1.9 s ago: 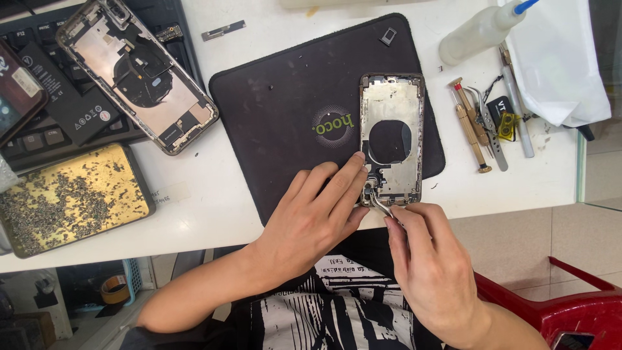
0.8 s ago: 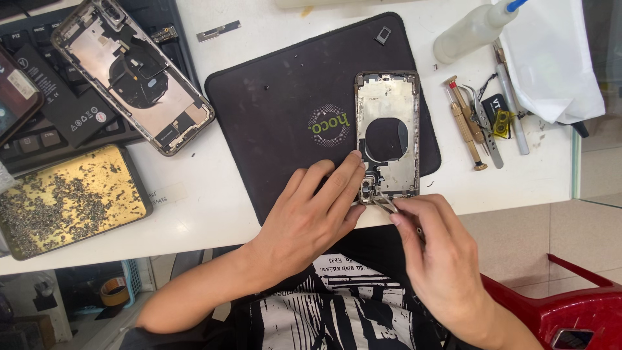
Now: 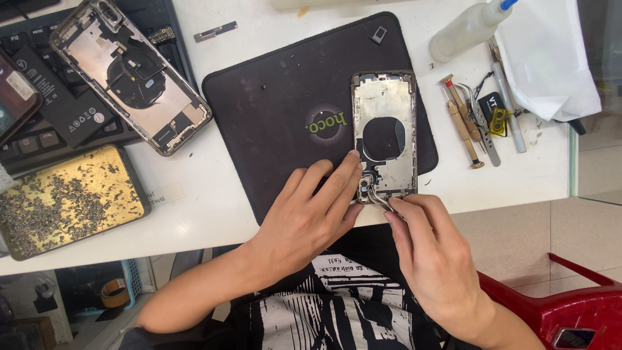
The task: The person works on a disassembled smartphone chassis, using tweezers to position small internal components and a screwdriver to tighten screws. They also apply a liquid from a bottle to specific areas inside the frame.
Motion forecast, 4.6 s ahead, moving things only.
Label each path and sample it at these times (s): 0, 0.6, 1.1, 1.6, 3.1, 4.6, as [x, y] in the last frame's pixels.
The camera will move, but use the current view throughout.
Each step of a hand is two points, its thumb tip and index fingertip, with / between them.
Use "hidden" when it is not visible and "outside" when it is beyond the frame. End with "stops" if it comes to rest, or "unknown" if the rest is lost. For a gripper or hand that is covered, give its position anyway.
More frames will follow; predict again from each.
curved metal tweezers: [394, 211] [393, 212] [400, 212] [396, 212] [392, 213] [424, 207]
left hand: [356, 206]/[354, 166] [356, 206]/[354, 166] [357, 207]/[354, 165] [357, 206]/[353, 165] [358, 206]/[353, 165] [348, 208]/[343, 202]
right hand: [389, 218]/[396, 202] [391, 219]/[395, 201] [397, 214]/[400, 197] [394, 217]/[397, 201] [386, 216]/[394, 199] [417, 208]/[425, 193]

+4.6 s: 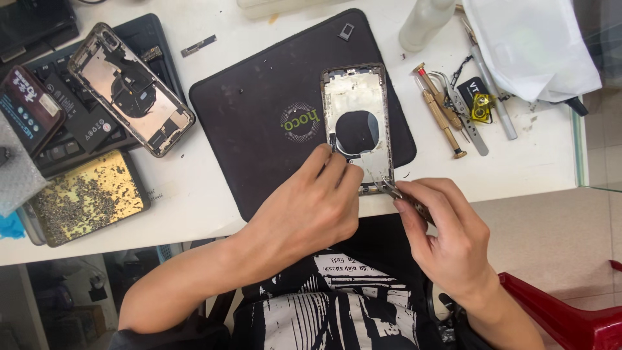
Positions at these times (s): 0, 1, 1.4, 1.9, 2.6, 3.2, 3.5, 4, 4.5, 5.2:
open silver phone chassis with round cutout: [358, 130] [358, 129] [352, 130] [337, 147] [335, 182] [344, 181] stops
curved metal tweezers: [403, 197] [393, 186] [404, 183] [391, 195] [338, 190] [340, 191] [336, 194] [337, 195] [332, 195] [331, 193]
left hand: [324, 199]/[318, 193] [323, 202]/[329, 183] [376, 205]/[316, 156] [332, 212]/[279, 148] [306, 236]/[291, 183] [310, 231]/[293, 194] stops
right hand: [398, 199]/[403, 183] [384, 187]/[392, 172] [402, 185]/[405, 167] [391, 196]/[389, 181] [341, 199]/[325, 177] [345, 199]/[330, 179] [340, 204]/[326, 183] [341, 206]/[326, 184] [335, 205]/[321, 183] [332, 202]/[320, 180]

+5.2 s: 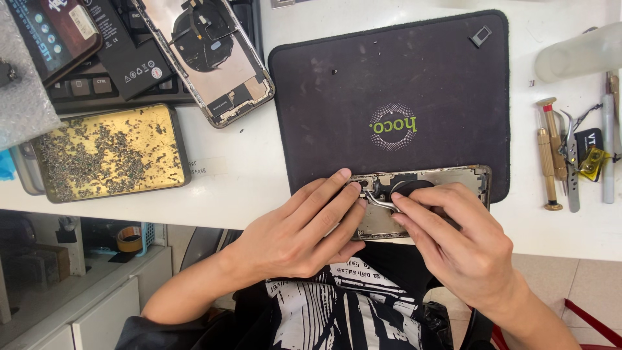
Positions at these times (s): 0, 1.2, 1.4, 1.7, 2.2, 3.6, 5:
curved metal tweezers: [402, 209] [409, 219] [411, 210] [410, 209] [410, 209] [412, 220] [414, 216]
right hand: [397, 216]/[397, 193] [406, 226]/[405, 201] [407, 218]/[408, 194] [407, 215]/[408, 191] [414, 217]/[407, 192] [412, 228]/[411, 203] [415, 224]/[411, 199]

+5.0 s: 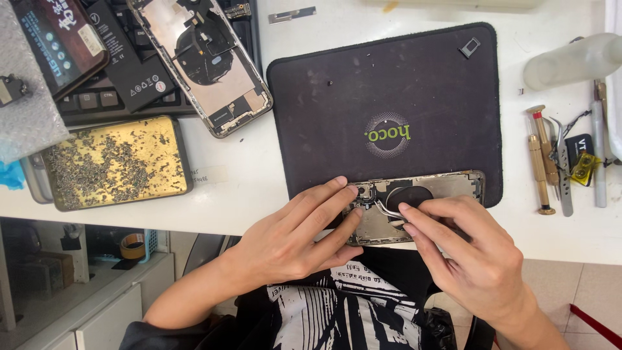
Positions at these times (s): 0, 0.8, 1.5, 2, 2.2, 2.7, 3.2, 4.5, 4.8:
open silver phone chassis with round cutout: [413, 208] [413, 208] [414, 207] [411, 211] [407, 221] [408, 227] [401, 231] [404, 209] [403, 205]
curved metal tweezers: [409, 220] [405, 219] [404, 218] [401, 222] [402, 225] [424, 208] [439, 207] [418, 222] [403, 224]
left hand: [360, 252]/[355, 210] [360, 254]/[354, 212] [359, 253]/[354, 212] [358, 253]/[350, 213] [355, 259]/[350, 220] [362, 267]/[354, 222] [355, 272]/[355, 227] [351, 260]/[344, 217] [352, 248]/[346, 208]
right hand: [410, 227]/[405, 203] [409, 229]/[399, 206] [405, 226]/[399, 203] [401, 226]/[396, 206] [405, 228]/[400, 207] [428, 217]/[422, 198] [437, 208]/[436, 197] [419, 223]/[418, 208] [405, 224]/[402, 206]

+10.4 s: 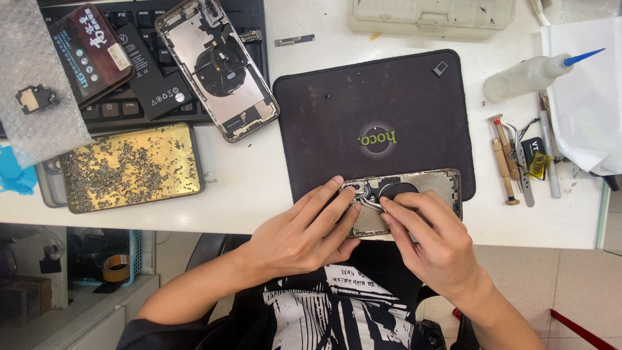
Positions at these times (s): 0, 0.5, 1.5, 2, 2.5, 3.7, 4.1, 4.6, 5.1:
curved metal tweezers: [390, 213] [388, 215] [402, 222] [403, 209] [408, 212] [395, 209] [394, 210] [390, 209] [390, 206]
left hand: [359, 240]/[352, 204] [357, 239]/[352, 201] [353, 214]/[351, 184] [349, 208]/[360, 181] [352, 211]/[359, 184] [352, 207]/[358, 181] [351, 209]/[358, 181] [347, 208]/[357, 182] [344, 210]/[357, 182]
right hand: [385, 217]/[384, 200] [382, 219]/[386, 204] [400, 226]/[397, 206] [401, 218]/[398, 191] [409, 221]/[399, 197] [401, 221]/[384, 202] [402, 223]/[383, 203] [402, 222]/[381, 205] [400, 216]/[381, 204]

